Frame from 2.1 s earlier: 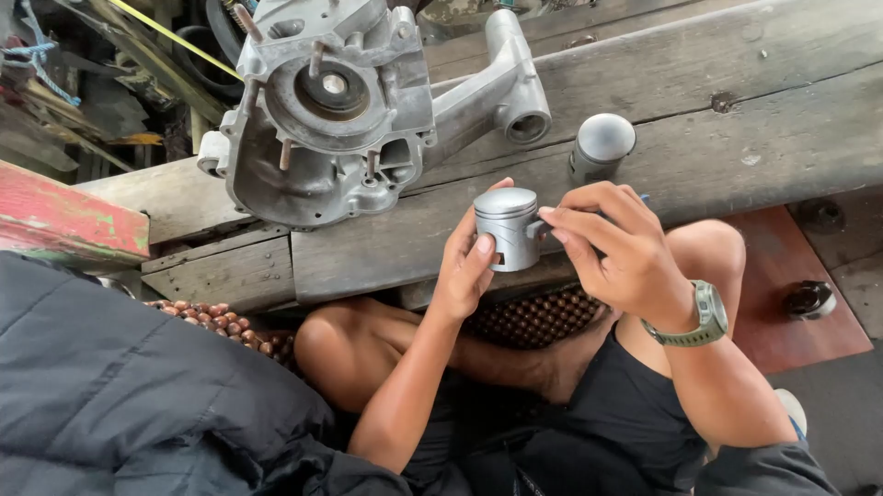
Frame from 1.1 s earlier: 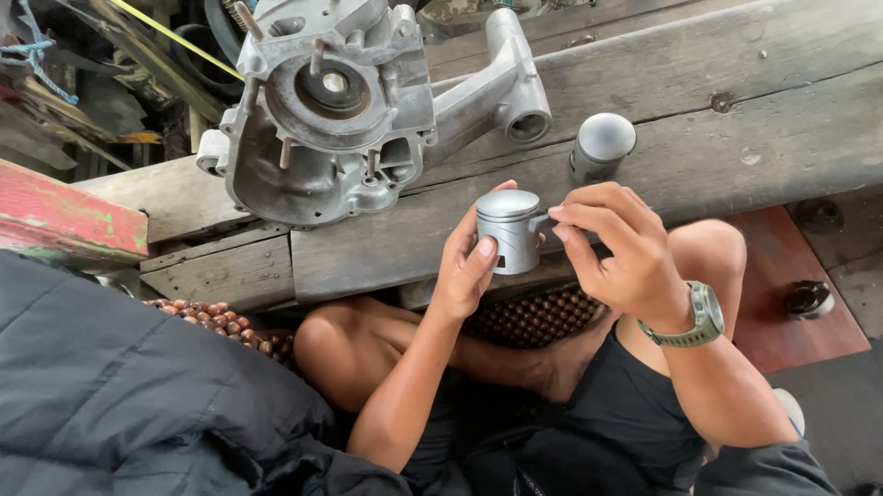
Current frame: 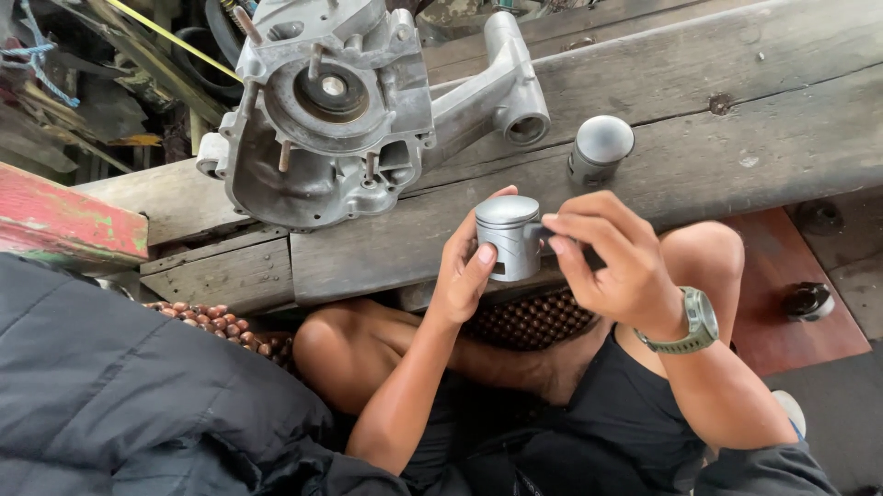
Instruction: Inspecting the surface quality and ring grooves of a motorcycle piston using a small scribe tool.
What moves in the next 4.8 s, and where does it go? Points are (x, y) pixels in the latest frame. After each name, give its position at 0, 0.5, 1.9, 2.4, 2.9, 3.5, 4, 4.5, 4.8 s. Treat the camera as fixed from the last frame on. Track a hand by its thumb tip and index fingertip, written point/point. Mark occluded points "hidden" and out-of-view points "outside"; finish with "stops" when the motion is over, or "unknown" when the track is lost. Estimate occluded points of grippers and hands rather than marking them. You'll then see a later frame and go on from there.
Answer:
left hand: (491, 249)/(508, 191) (495, 249)/(513, 193) (497, 250)/(519, 199) (491, 251)/(520, 201) (494, 251)/(520, 202) stops

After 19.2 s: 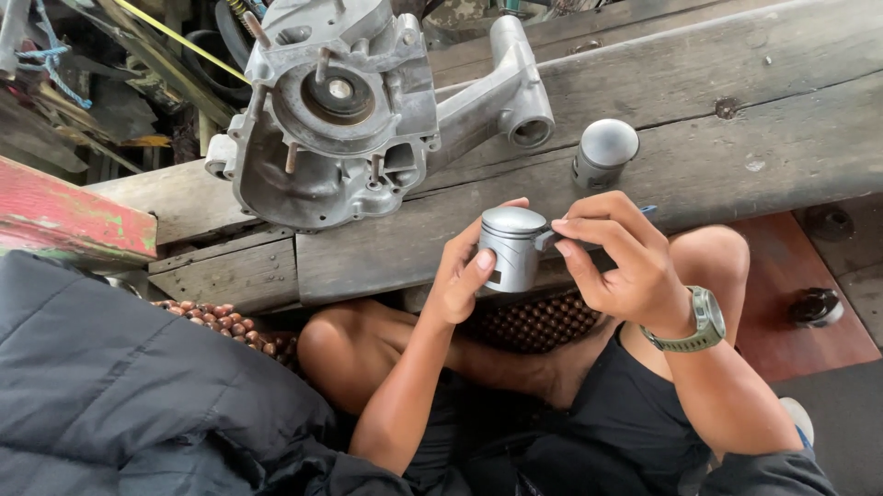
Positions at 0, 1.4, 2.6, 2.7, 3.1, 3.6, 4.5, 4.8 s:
right hand: (565, 236)/(559, 226) (561, 233)/(554, 226) (557, 244)/(546, 239) (558, 237)/(551, 230) (558, 234)/(551, 227) (554, 245)/(544, 240) (550, 238)/(545, 233) (548, 246)/(541, 242)

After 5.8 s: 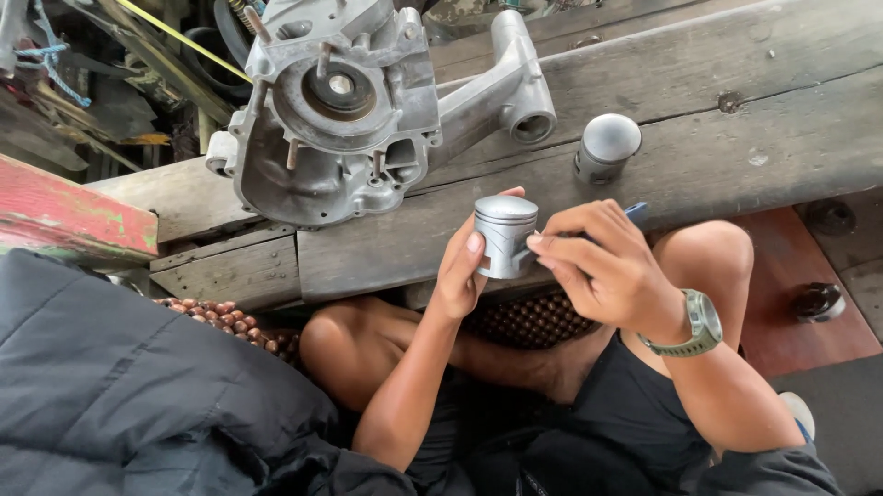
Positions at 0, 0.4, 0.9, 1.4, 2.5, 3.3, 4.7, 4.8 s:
left hand: (476, 238)/(514, 198) (472, 235)/(516, 204) (466, 230)/(512, 203) (466, 230)/(509, 202) (456, 225)/(510, 203) (457, 227)/(514, 206) (449, 225)/(510, 212) (457, 229)/(509, 208)

